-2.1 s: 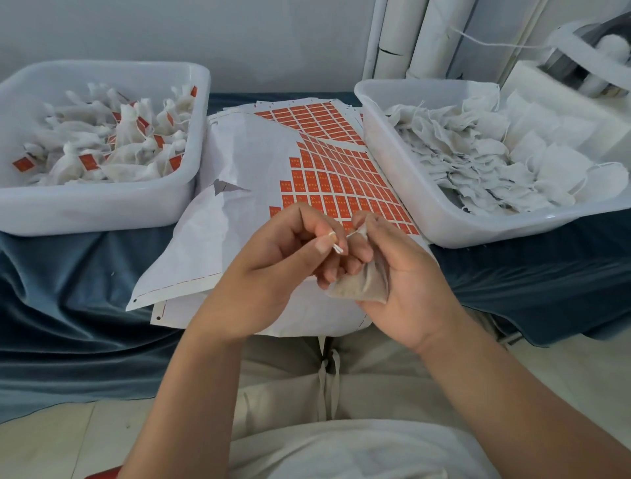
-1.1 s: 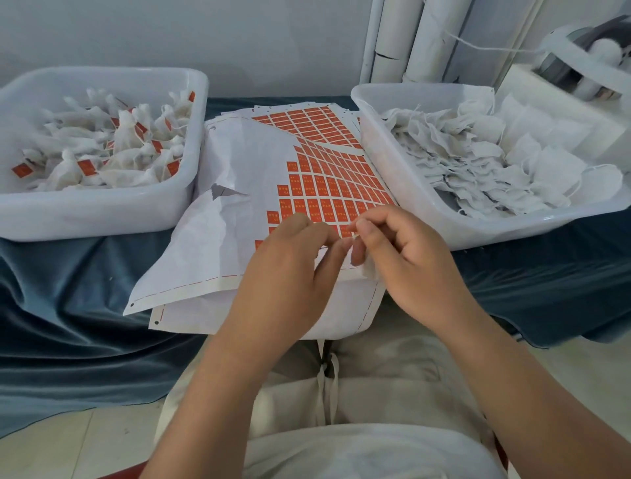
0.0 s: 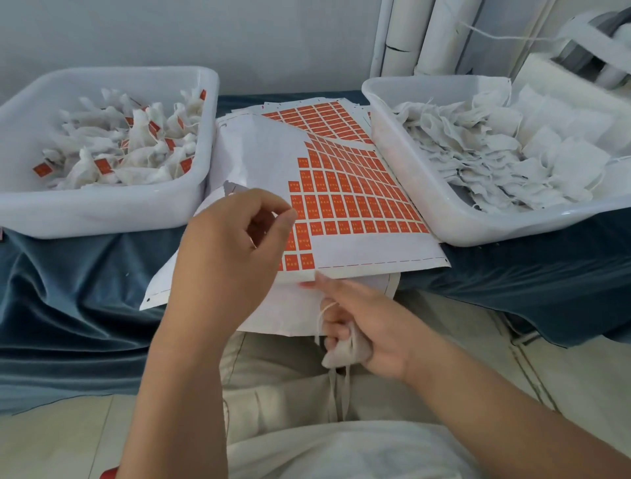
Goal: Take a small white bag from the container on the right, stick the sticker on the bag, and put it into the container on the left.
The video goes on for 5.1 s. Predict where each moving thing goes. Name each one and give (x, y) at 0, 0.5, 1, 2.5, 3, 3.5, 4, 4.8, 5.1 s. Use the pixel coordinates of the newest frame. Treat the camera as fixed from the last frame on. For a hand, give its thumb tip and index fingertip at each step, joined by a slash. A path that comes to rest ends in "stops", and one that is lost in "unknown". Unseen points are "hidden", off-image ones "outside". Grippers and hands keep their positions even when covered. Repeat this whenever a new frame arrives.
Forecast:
small white drawstring bag: (348, 350) (353, 307) (351, 309) (360, 296) (337, 304) (313, 314) (340, 307) (312, 338) (306, 334)
orange sticker with white back: (307, 254) (324, 242) (301, 261) (330, 207) (310, 198) (332, 226) (353, 228) (361, 254) (353, 254)
sheet of orange stickers: (294, 202) (297, 194) (298, 204) (278, 208) stops
left hand: (290, 212)/(294, 215) (325, 249)/(320, 242) (320, 246)/(310, 261) (310, 205)/(316, 212) (284, 192)/(296, 206) (319, 222)/(327, 236) (339, 223)/(344, 242) (342, 239)/(353, 258) (335, 227)/(347, 252)
right hand: (309, 280)/(299, 295) (338, 250)/(333, 253) (328, 261)/(347, 294) (360, 237)/(348, 222) (310, 285)/(300, 289) (323, 273)/(317, 281) (358, 233)/(355, 239) (364, 228)/(363, 246) (362, 230)/(360, 248)

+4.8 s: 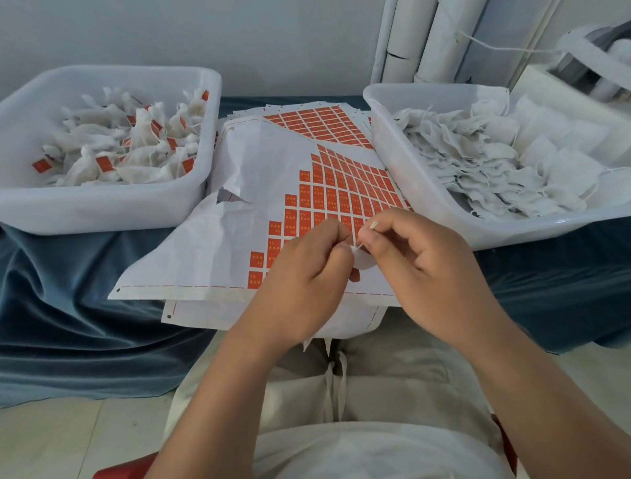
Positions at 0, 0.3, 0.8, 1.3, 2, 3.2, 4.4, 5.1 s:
small white drawstring bag: (312, 339) (305, 335) (320, 320) (322, 317) (322, 313) (323, 309) (164, 159) hidden
orange sticker with white back: (361, 257) (353, 257) (353, 245) (358, 242) (359, 241) (354, 241) (140, 50) hidden
left hand: (342, 242)/(353, 261) (336, 230)/(347, 254) (338, 212)/(341, 241) (339, 215)/(351, 239) (344, 219)/(362, 242) (347, 220)/(356, 243) (113, 38)/(136, 54) (133, 45)/(141, 50)
right hand: (365, 231)/(363, 249) (363, 233)/(360, 251) (372, 221)/(363, 232) (375, 217)/(364, 224) (379, 211)/(363, 218) (358, 218)/(343, 231) (395, 213)/(374, 255) (486, 159)/(482, 158)

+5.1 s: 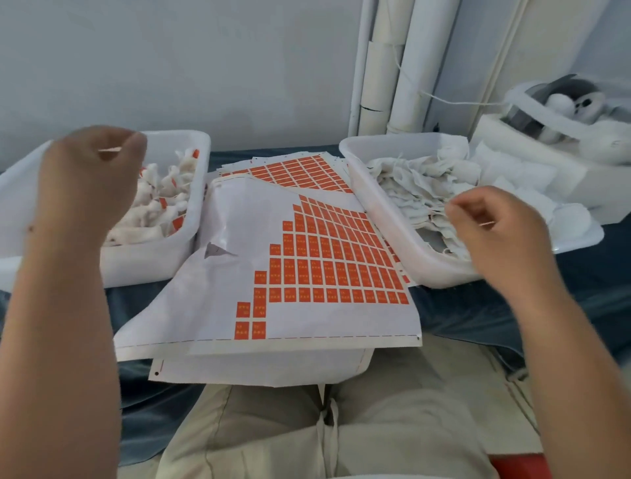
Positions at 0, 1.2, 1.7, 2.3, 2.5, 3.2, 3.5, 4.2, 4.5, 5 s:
small white drawstring bag: hidden (405, 239) (345, 302) (356, 330) (344, 336) (338, 351) (352, 394) (359, 317) (347, 342) (359, 327)
left hand: (128, 129)/(135, 131) (374, 295)/(350, 241) (373, 288)/(382, 300) (336, 274)/(347, 277) (316, 261)/(339, 271) (271, 253)/(285, 268) (302, 261)/(316, 251) (331, 309)/(331, 312) (330, 318)/(330, 326) (318, 295)/(324, 293)
right hand: (446, 207)/(443, 207) (440, 163)/(429, 170) (376, 248)/(364, 259) (345, 269)/(310, 287) (332, 278)/(319, 305) (322, 302)/(320, 331) (321, 347)/(301, 374) (342, 282)/(332, 319) (331, 308)/(339, 353) (342, 294)/(323, 332)

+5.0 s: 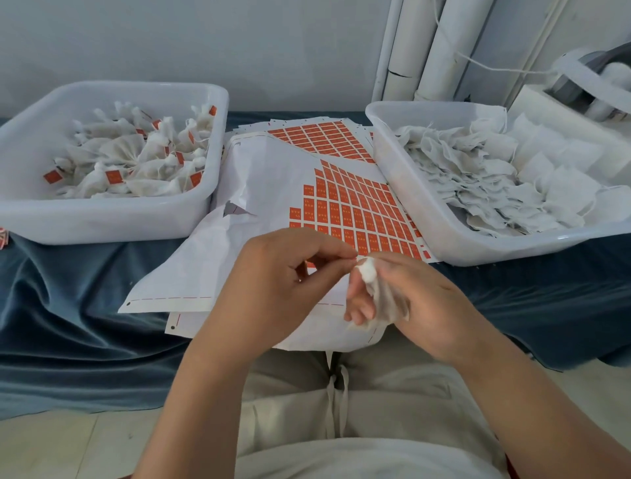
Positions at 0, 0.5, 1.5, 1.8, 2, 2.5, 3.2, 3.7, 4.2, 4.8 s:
small white drawstring bag: (385, 293) (392, 297) (392, 322) (388, 313) (394, 303) (394, 296) (398, 276) (388, 277) (390, 276) (379, 280)
left hand: (344, 259)/(349, 258) (354, 269)/(356, 262) (367, 284)/(366, 289) (364, 265)/(360, 261) (370, 270)/(379, 262) (366, 265)/(370, 265) (396, 266)/(382, 251) (364, 261)/(351, 274) (366, 251)/(373, 253) (359, 244)/(362, 258)
right hand: (368, 259)/(347, 296) (372, 258)/(365, 302) (363, 277)/(379, 303) (369, 264)/(383, 291) (373, 255)/(382, 292) (376, 256)/(384, 290) (394, 242)/(373, 269) (392, 242)/(374, 277) (386, 238)/(362, 253) (365, 247)/(355, 211)

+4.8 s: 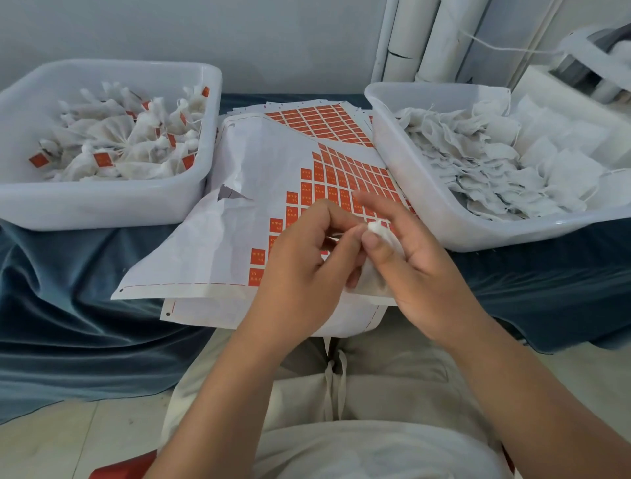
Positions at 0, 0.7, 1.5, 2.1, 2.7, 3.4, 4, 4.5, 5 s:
small white drawstring bag: (379, 265) (382, 261) (387, 265) (367, 274) (383, 259) (319, 347) (372, 278) (369, 274) (331, 370)
orange sticker with white back: hidden hidden hidden hidden hidden (285, 260) (329, 239) (310, 260) (281, 191)
sheet of orange stickers: (280, 209) (280, 209) (280, 209) (280, 209) (280, 209) (302, 206) (320, 192) (310, 197) (287, 220)
left hand: (358, 227)/(361, 242) (342, 222)/(340, 232) (336, 220)/(351, 232) (338, 218)/(346, 234) (330, 207)/(339, 224) (277, 213)/(279, 221) (332, 244)/(333, 232) (318, 246)/(312, 262) (252, 184)/(271, 201)
right hand: (365, 231)/(354, 194) (374, 225)/(356, 215) (381, 215)/(367, 224) (363, 232)/(348, 246) (397, 208)/(371, 215) (303, 282)/(305, 288) (349, 243)/(343, 253) (331, 260)/(324, 248) (293, 334)/(273, 343)

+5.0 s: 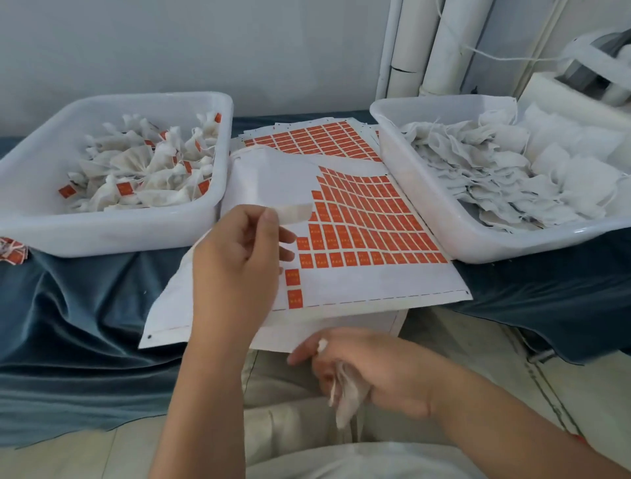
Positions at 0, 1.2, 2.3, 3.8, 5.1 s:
small white drawstring bag: (348, 390) (340, 353) (360, 351) (348, 331) (352, 325)
orange sticker with white back: (293, 212) (343, 220) (373, 244) (372, 257) (382, 260)
left hand: (265, 208)/(283, 223) (312, 212)/(326, 228) (352, 245)/(366, 264) (347, 232)/(361, 253) (373, 240)/(382, 255)
right hand: (309, 353)/(289, 363) (325, 303)/(315, 316) (371, 271)/(370, 275) (384, 246)/(385, 254) (391, 231)/(386, 234)

